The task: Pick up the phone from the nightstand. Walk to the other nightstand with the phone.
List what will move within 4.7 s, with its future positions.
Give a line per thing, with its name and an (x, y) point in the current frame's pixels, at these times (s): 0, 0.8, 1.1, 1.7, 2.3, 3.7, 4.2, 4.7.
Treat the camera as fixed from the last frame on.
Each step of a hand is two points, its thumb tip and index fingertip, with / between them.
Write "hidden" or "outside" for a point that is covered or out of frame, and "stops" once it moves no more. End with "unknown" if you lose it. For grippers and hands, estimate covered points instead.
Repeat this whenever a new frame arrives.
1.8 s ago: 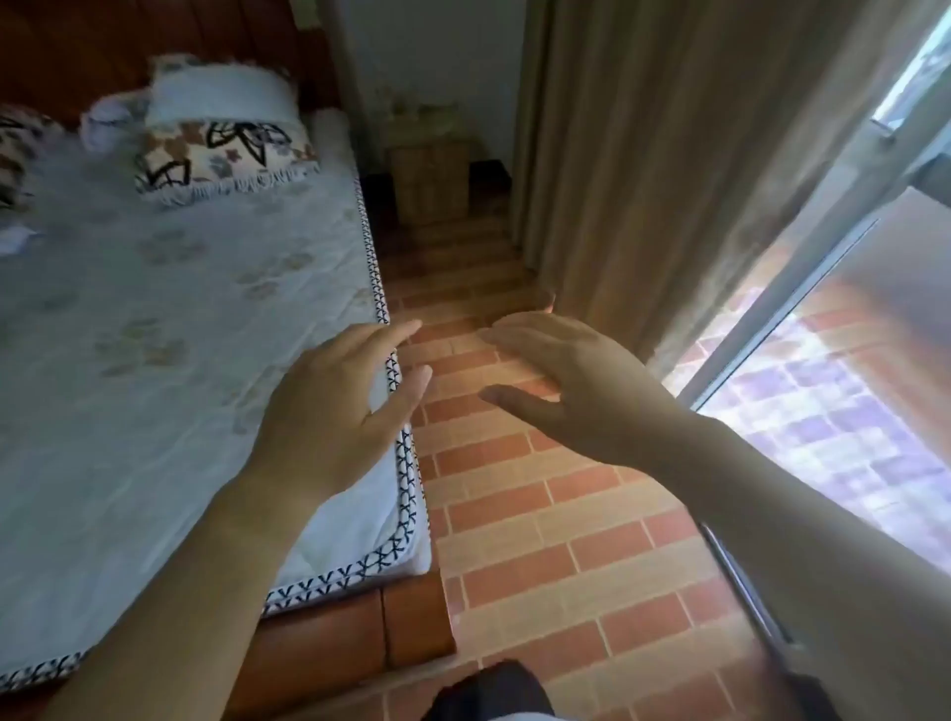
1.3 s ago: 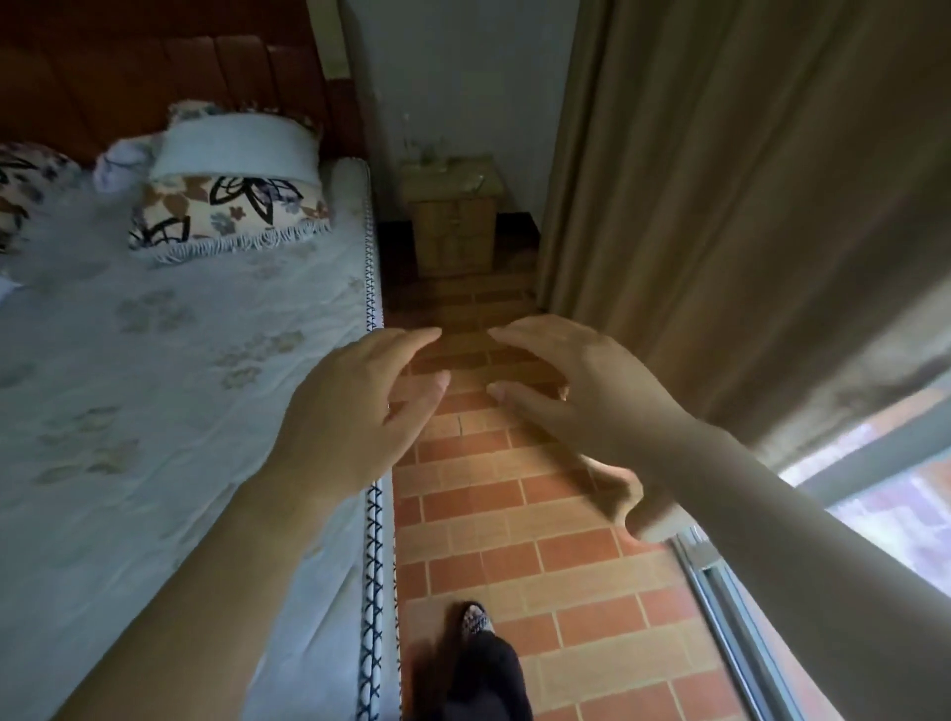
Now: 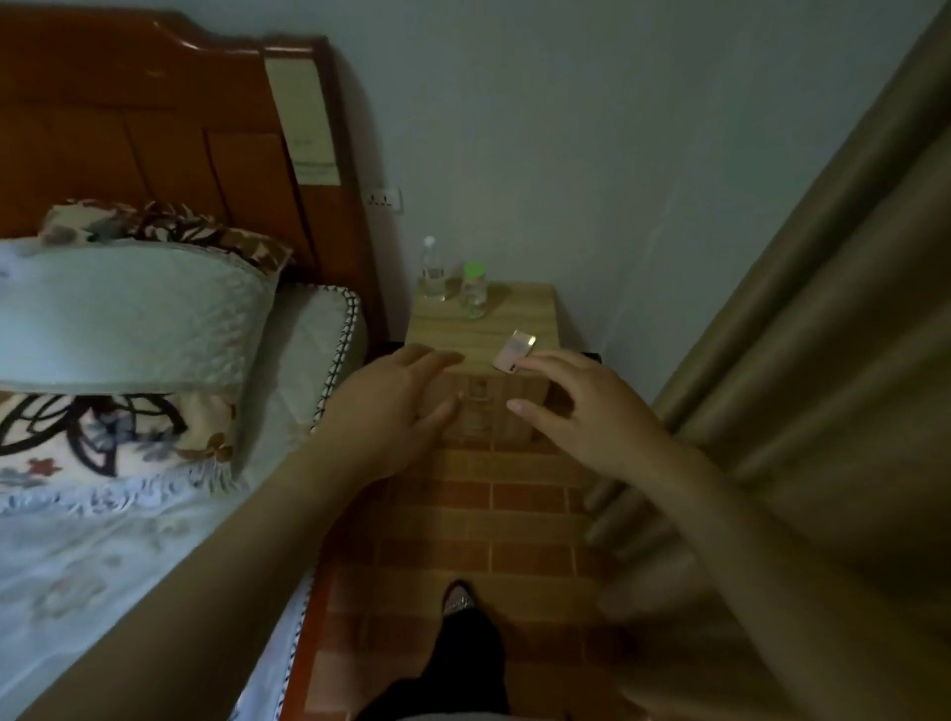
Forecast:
pink smartphone: (514, 352) (514, 352) (514, 352) (516, 351) (512, 352) outside hidden hidden
left hand: (462, 393)/(462, 351) (493, 306)/(483, 294) (489, 346)/(479, 337) (487, 361)/(477, 353) (487, 355)/(476, 343) unknown
right hand: (510, 399)/(512, 356) (513, 316)/(505, 302) (510, 367)/(496, 350) (514, 375)/(495, 354) (505, 358)/(495, 342) unknown

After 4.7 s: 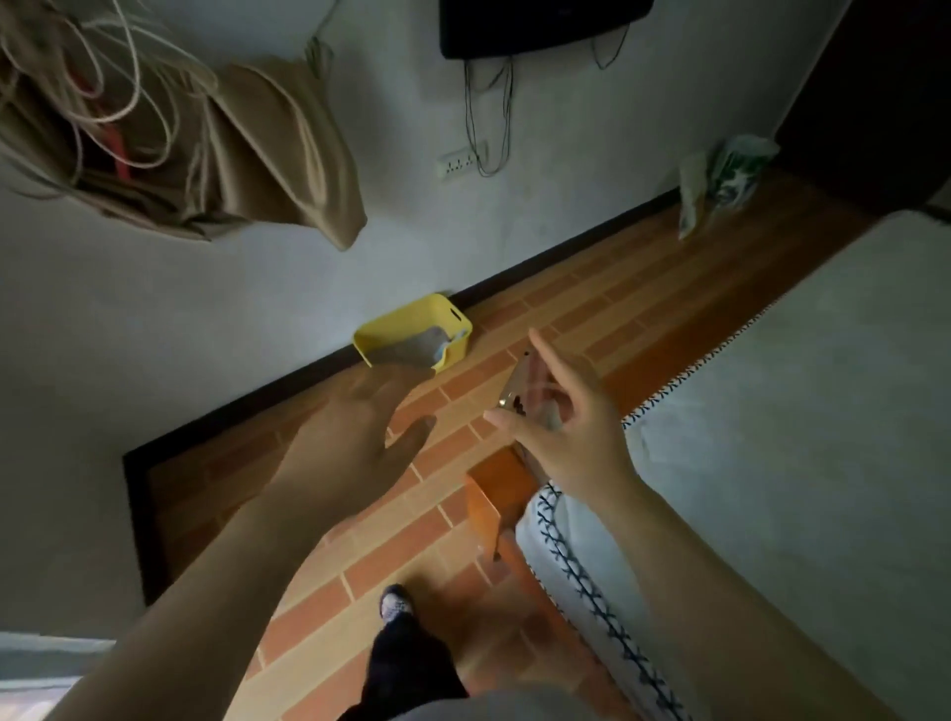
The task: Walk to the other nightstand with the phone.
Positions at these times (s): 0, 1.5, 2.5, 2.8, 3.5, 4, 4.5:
pink smartphone: (530, 407) (614, 41) outside outside outside outside outside
left hand: (435, 425)/(441, 373) (595, 59)/(609, 51) (818, 11)/(829, 6) outside outside outside outside
right hand: (496, 420)/(536, 332) (608, 54)/(648, 40) (831, 2)/outside outside outside outside outside

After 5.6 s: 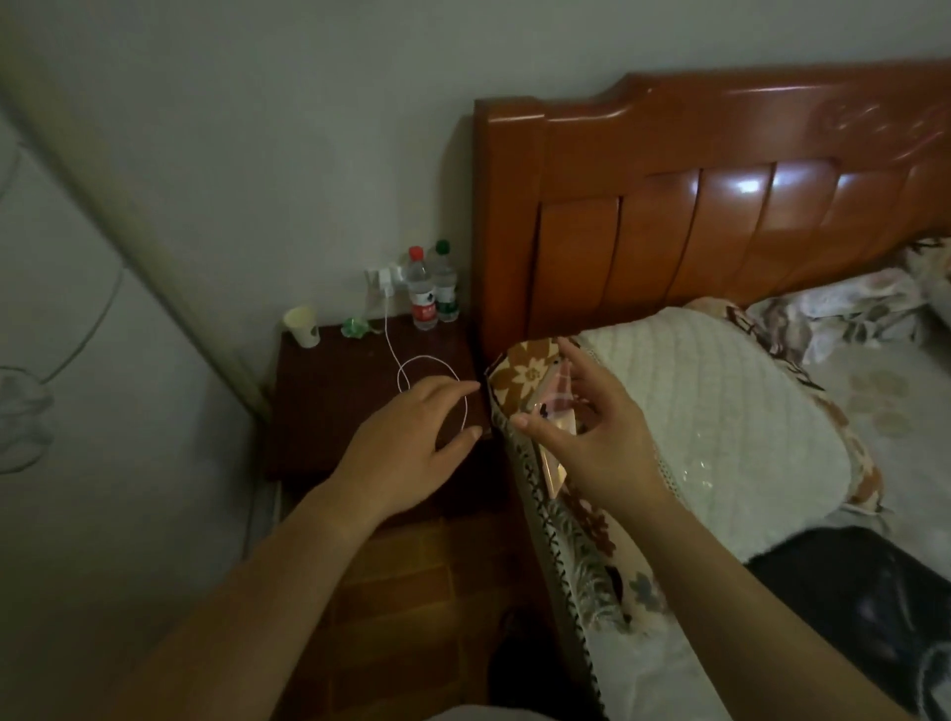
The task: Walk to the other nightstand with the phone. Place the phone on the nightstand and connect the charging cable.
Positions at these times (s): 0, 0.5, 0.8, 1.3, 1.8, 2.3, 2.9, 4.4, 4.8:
pink smartphone: (553, 424) (453, 316) (358, 328) (335, 387) (350, 411) (348, 414) stops
white charging cable: (426, 372) (426, 372) (426, 372) (426, 372) (426, 372) (426, 372) (433, 399) (430, 408) (434, 407)
left hand: (482, 426)/(483, 373) (398, 363)/(393, 332) (310, 362)/(311, 338) (292, 412)/(288, 396) (311, 423)/(304, 406) (337, 415)/(335, 396) (355, 420)/(353, 398) (408, 393)/(411, 387) (380, 421)/(379, 396)
right hand: (518, 417)/(560, 330) (431, 335)/(451, 283) (342, 363)/(360, 303) (320, 420)/(312, 375) (325, 432)/(323, 398) (362, 420)/(360, 392) (402, 403)/(396, 386) (419, 372)/(425, 365) (406, 391)/(398, 379)

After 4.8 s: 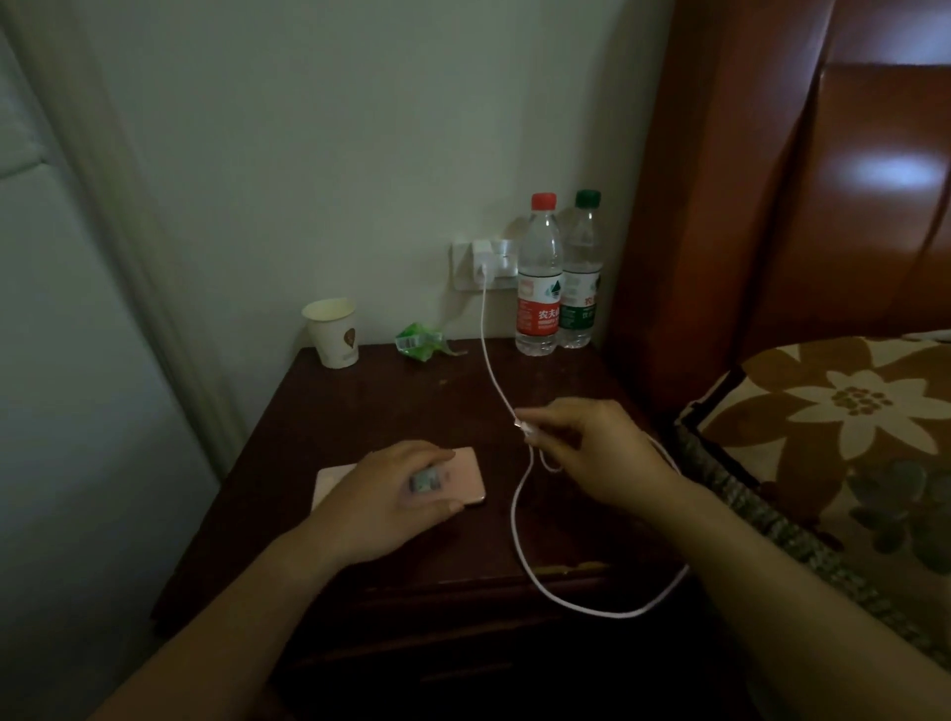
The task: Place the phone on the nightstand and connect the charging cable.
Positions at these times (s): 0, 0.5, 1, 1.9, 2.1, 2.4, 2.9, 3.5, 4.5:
pink smartphone: (398, 486) (350, 497) (315, 505) (310, 494) (311, 500) (308, 503) (306, 514) (304, 512) (323, 509)
white charging cable: (576, 488) (594, 477) (584, 487) (564, 501) (564, 505) (565, 507) (565, 507) (565, 507) (570, 499)
left hand: (462, 504)/(461, 448) (405, 514)/(410, 455) (395, 518)/(389, 454) (375, 518)/(364, 431) (377, 529)/(369, 440) (381, 535)/(371, 448) (382, 539)/(376, 452) (386, 534)/(382, 454) (399, 528)/(400, 451)
right hand: (527, 435)/(510, 407) (470, 469)/(463, 451) (439, 482)/(432, 473) (414, 462)/(405, 455) (416, 462)/(405, 456) (414, 469)/(402, 463) (406, 482)/(397, 466) (416, 478)/(408, 468) (435, 479)/(429, 466)

